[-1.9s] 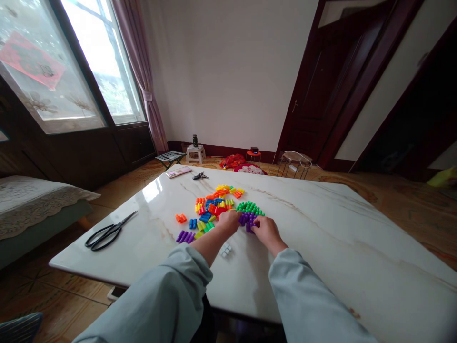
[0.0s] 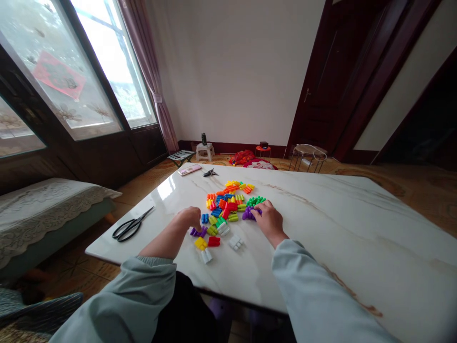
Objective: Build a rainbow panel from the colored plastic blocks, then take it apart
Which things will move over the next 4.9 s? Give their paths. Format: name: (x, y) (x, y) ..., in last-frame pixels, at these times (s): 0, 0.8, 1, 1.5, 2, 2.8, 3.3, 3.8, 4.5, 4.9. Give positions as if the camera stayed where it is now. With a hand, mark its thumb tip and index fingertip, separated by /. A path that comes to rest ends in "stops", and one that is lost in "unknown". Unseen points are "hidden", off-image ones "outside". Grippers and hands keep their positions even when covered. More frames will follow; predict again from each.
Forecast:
purple plastic block: (202, 232) (208, 225) (209, 220) (248, 207) (278, 203) (277, 221) (278, 217) (273, 218) hidden hidden
purple plastic block: (194, 232) (197, 228) (198, 227) (218, 218) (238, 210) (241, 216) (241, 215) (244, 210) (257, 207) (275, 215)
left hand: (199, 234)/(201, 223) (206, 242)/(207, 229) (214, 231)/(212, 222) (246, 213)/(248, 208) (243, 215)/(242, 210) (239, 222)/(243, 217) (239, 221)/(243, 216) (245, 217)/(246, 211) (261, 210)/(257, 208) (254, 209)/(252, 207)
right hand: (254, 210)/(254, 210) (254, 210)/(255, 212) (252, 210)/(253, 212) (243, 212)/(242, 202) (276, 205)/(272, 208) (278, 224)/(274, 219) (278, 221)/(275, 216) (276, 215)/(274, 211) (256, 210)/(256, 207) (274, 218)/(271, 216)

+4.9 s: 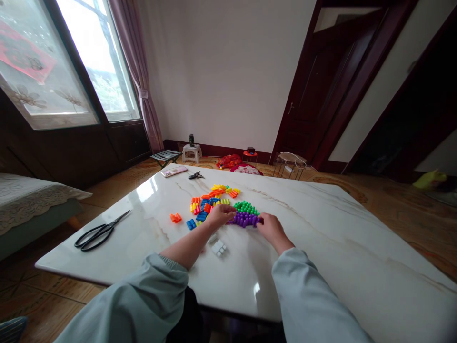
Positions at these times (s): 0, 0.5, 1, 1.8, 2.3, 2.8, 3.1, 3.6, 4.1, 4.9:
purple plastic block: (259, 220) (253, 227) (252, 224) stops
left hand: (239, 214)/(237, 212) (235, 216)/(234, 213) (233, 216)/(233, 214) (206, 213)/(210, 213) (212, 218)/(220, 206) unknown
right hand: (259, 223)/(255, 221) (262, 233)/(259, 232) (256, 237)/(250, 231) (251, 239)/(248, 232) (250, 239)/(248, 235) (250, 240)/(248, 234) (251, 240)/(248, 236) (244, 242)/(247, 249) stops

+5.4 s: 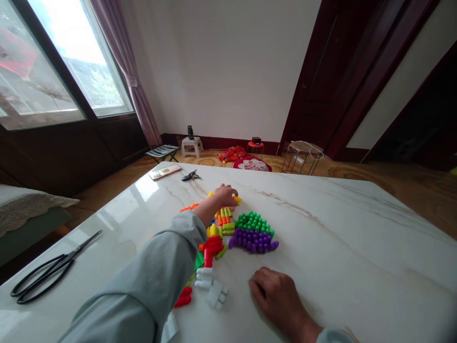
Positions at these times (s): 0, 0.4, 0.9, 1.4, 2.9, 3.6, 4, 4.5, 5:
orange plastic block: hidden hidden (158, 246) (185, 220) (237, 253) (238, 250) (238, 253) (239, 256) (239, 260)
left hand: (236, 205)/(238, 195) (215, 209)/(220, 204) (154, 240)/(159, 225) (185, 229)/(186, 221) (220, 312)/(232, 281) (214, 262)/(220, 256) (202, 220)/(206, 207) (201, 217)/(208, 212) (241, 248)/(241, 240)
right hand: (254, 280)/(257, 290) (253, 277)/(257, 285) (251, 287)/(254, 283) (239, 254)/(239, 252) (243, 250)/(241, 247) (243, 248)/(244, 247) (225, 248)/(226, 249) (235, 245)/(233, 248) (248, 246)/(246, 239)

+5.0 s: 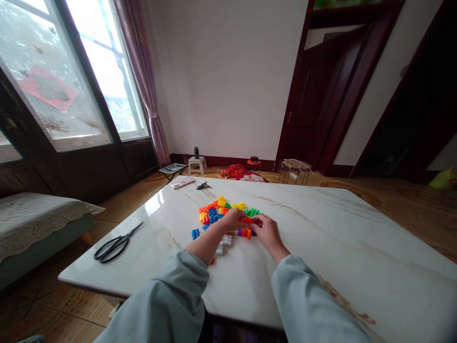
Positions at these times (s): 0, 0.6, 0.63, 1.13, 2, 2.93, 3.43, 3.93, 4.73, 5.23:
orange plastic block: (247, 220) (258, 240) (259, 239) (259, 235) stops
orange plastic block: hidden hidden hidden hidden hidden (219, 223) (247, 225) (257, 225) (264, 234) (266, 234)
left hand: (247, 226)/(247, 223) (249, 264)/(249, 246) (250, 264)/(249, 245) (250, 264)/(249, 243) (210, 231)/(214, 227) (220, 229)/(218, 227) (240, 230)/(240, 230) (250, 221)/(252, 218) (236, 218)/(239, 218) (220, 221)/(223, 218)
right hand: (252, 224)/(250, 221) (265, 243)/(264, 240) (264, 242)/(263, 240) (262, 240)/(263, 238) (254, 253)/(255, 255) (247, 241)/(248, 241) (248, 227)/(244, 224) (263, 223)/(263, 223) (271, 235)/(268, 231) (269, 225)/(265, 221)

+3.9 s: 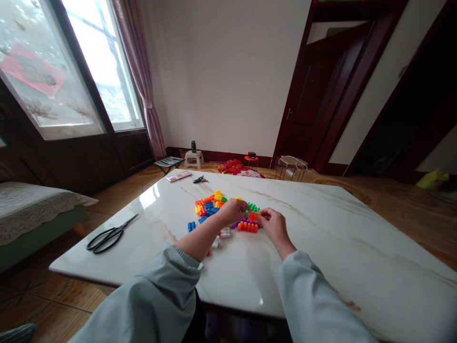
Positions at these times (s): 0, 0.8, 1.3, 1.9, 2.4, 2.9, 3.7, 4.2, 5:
orange plastic block: (253, 218) (260, 228) stops
orange plastic block: hidden hidden hidden hidden (237, 204) (254, 217) (238, 233) (240, 234) (238, 229)
left hand: (246, 215)/(249, 212) (233, 211)/(236, 212) (216, 214)/(220, 211) (220, 211)/(227, 206) (234, 204)/(236, 203) (244, 227)/(250, 227) (230, 236)/(231, 235) (236, 237)/(232, 233) (234, 232)/(232, 230)
right hand: (259, 217)/(259, 217) (267, 229)/(264, 224) (265, 218)/(261, 215) (247, 221)/(243, 224) (248, 213)/(248, 222) (253, 223)/(253, 222) (241, 235)/(242, 236) unknown

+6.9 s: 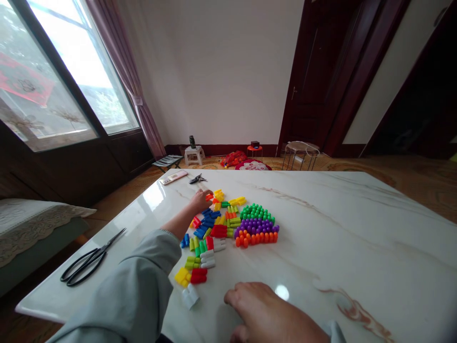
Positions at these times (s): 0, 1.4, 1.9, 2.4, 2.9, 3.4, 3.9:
orange plastic block: hidden (193, 209) (193, 209) (193, 209) (193, 209) (197, 200) (249, 233)
orange plastic block: (210, 198) (199, 241) (199, 241) (199, 241) (199, 241) (199, 241) hidden
left hand: (210, 203)/(213, 196) (219, 207)/(220, 192) (217, 206)/(219, 197) (216, 225)/(219, 216) (194, 209)/(194, 200) (201, 205)/(203, 198) (256, 217)/(251, 221)
right hand: (237, 342)/(228, 314) (240, 341)/(230, 315) outside/(230, 312) (234, 341)/(227, 302) (232, 338)/(229, 306) (237, 276)/(232, 254) (255, 231)/(252, 223)

